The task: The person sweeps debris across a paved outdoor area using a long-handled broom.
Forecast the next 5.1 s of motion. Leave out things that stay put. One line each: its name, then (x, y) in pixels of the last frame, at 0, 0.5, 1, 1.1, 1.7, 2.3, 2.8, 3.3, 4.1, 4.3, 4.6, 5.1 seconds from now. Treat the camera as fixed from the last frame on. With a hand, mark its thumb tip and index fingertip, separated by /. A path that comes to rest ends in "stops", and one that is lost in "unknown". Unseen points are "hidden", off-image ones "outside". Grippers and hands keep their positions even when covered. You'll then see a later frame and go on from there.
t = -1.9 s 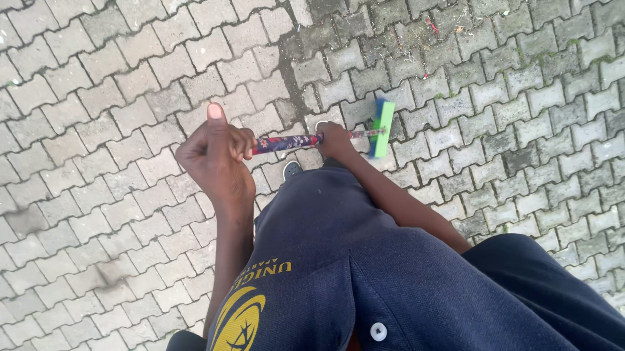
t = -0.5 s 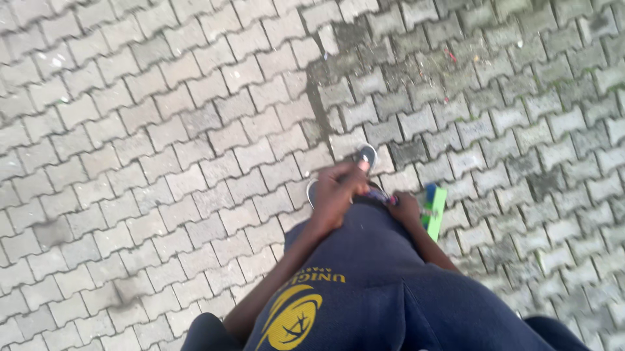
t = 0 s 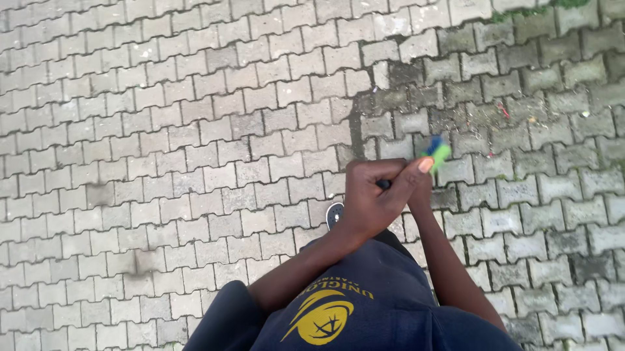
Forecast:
broom with floral handle and green head: (434, 158) (447, 172) (488, 183) (509, 166) (544, 161) (530, 49) outside (578, 88) (582, 91) (561, 80) outside (572, 6)
left hand: (424, 168)/(408, 192) (447, 104)/(439, 152) (556, 108)/(525, 145) (611, 93)/(568, 137) (619, 51)/(597, 89) outside outside outside outside outside outside outside
right hand: (398, 170)/(405, 168) (423, 182)/(431, 177) (452, 192)/(457, 191) (464, 174)/(469, 171) (497, 184)/(507, 185) (474, 96)/(483, 91) (522, 67)/(534, 57) (517, 131)/(524, 126) (526, 134)/(532, 130) (504, 124)/(509, 120) (466, 45)/(482, 44) (505, 62)/(512, 58)

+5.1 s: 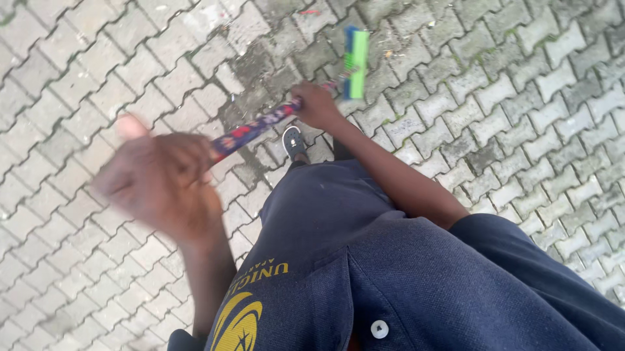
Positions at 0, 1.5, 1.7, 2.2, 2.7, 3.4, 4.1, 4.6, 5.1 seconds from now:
broom with floral handle and green head: (285, 110) (370, 60) (375, 81) (336, 11) (433, 37) outside (417, 49) outside (368, 53)
left hand: (135, 137)/(181, 177) (281, 15)/(309, 52) (299, 38)/(322, 79) outside/(348, 54) outside/(382, 25) outside outside/(393, 34) outside/(438, 18) outside/(323, 29)
right hand: (296, 107)/(299, 102) (356, 85)/(359, 78) (364, 101)/(366, 96) (306, 47)/(308, 35) (421, 62)/(428, 54) (322, 9)/outside (398, 71)/(404, 64) (305, 47)/(302, 36) (361, 73)/(364, 60)

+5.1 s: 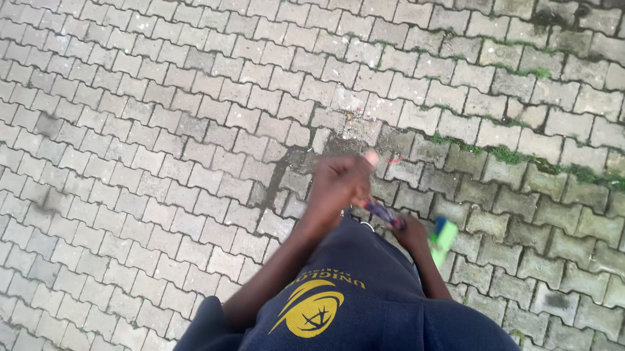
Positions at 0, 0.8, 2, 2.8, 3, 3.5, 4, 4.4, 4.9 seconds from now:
broom with floral handle and green head: (393, 220) (423, 147) (499, 166) (460, 163) (455, 153) (451, 189) (388, 138) (400, 131) (374, 134)
left hand: (370, 160)/(366, 184) (415, 126)/(400, 161) (523, 111)/(518, 147) (452, 124)/(453, 160) (468, 122)/(464, 173) (423, 127)/(426, 156) (380, 82)/(385, 138) (313, 91)/(328, 136) (303, 106)/(320, 143)
right hand: (385, 226)/(396, 221) (394, 163)/(398, 159) (448, 176)/(457, 171) (430, 172)/(435, 167) (413, 159)/(419, 155) (431, 207)/(436, 204) (370, 155)/(374, 150) (389, 151)/(395, 147) (374, 151)/(374, 145)

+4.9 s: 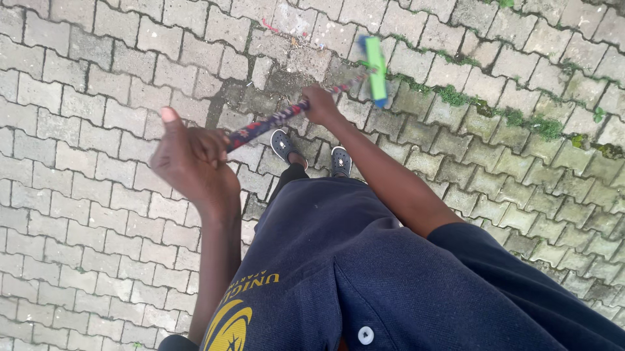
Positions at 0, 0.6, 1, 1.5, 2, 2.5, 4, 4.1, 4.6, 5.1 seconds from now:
broom with floral handle and green head: (295, 109) (301, 134) (247, 124) (262, 145) (205, 101) (242, 150) (229, 84) (252, 88) (264, 2) (400, 2)
left hand: (167, 119)/(201, 164) (151, 144)/(182, 182) (75, 161)/(121, 211) (84, 165)/(127, 202) outside/(77, 181) (69, 139)/(102, 181) (1, 48)/(82, 121) (45, 36)/(102, 101) outside outside
right hand: (306, 109)/(306, 102) (312, 132)/(316, 127) (267, 120)/(266, 115) (289, 141)/(289, 136) (243, 93)/(241, 89) (274, 158)/(278, 149) (267, 95)/(273, 91) (285, 101)/(290, 97) (285, 48)/(280, 38) (401, 41)/(406, 37)

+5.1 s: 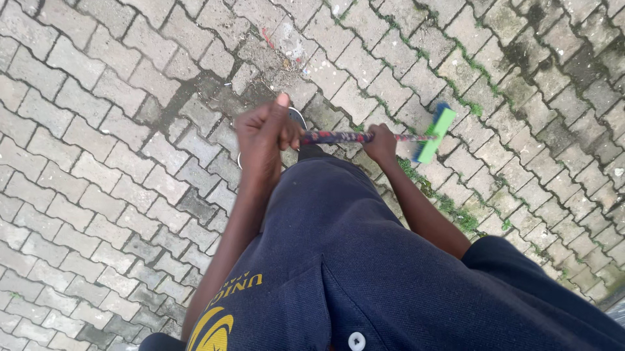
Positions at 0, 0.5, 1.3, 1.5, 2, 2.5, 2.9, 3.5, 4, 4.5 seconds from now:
broom with floral handle and green head: (359, 137) (293, 101) (344, 113) (289, 82) (231, 86) (220, 108) (182, 113) (144, 134) (245, 107) (162, 126)
left hand: (282, 101)/(283, 139) (156, 101)/(194, 156) (261, 83)/(269, 123) (147, 52)/(180, 104) outside/(19, 197) outside/(61, 168) outside outside (96, 163)/(137, 186) outside/(51, 242)
right hand: (363, 140)/(368, 139) (299, 95)/(304, 92) (350, 112)/(361, 110) (306, 82)/(309, 78) (258, 91)/(260, 79) (252, 107)/(250, 100) (231, 101)/(231, 94) (185, 110)/(188, 104) (282, 86)/(284, 84) (199, 107)/(197, 103)

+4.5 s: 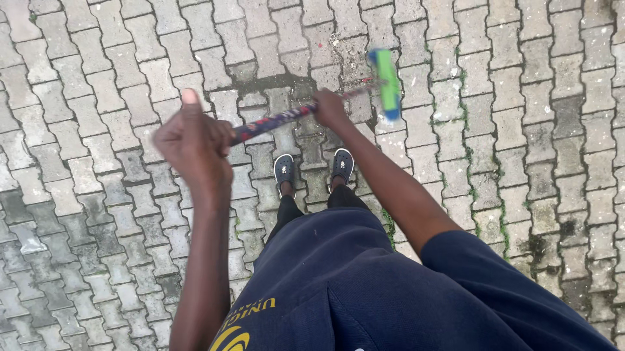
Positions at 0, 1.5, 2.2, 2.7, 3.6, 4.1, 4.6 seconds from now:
broom with floral handle and green head: (305, 110) (289, 150) (219, 141) (218, 141) (172, 149) (159, 119) (381, 178)
left hand: (186, 99)/(209, 143) (136, 142)/(165, 175) outside/(39, 198) (40, 112)/(81, 155) outside outside (312, 135)/(304, 168)
right hand: (313, 109)/(315, 106) (311, 149)/(315, 144) (258, 137)/(261, 131) (258, 141)/(260, 139) (221, 151)/(223, 148) (213, 115)/(214, 109) (391, 178)/(397, 177)

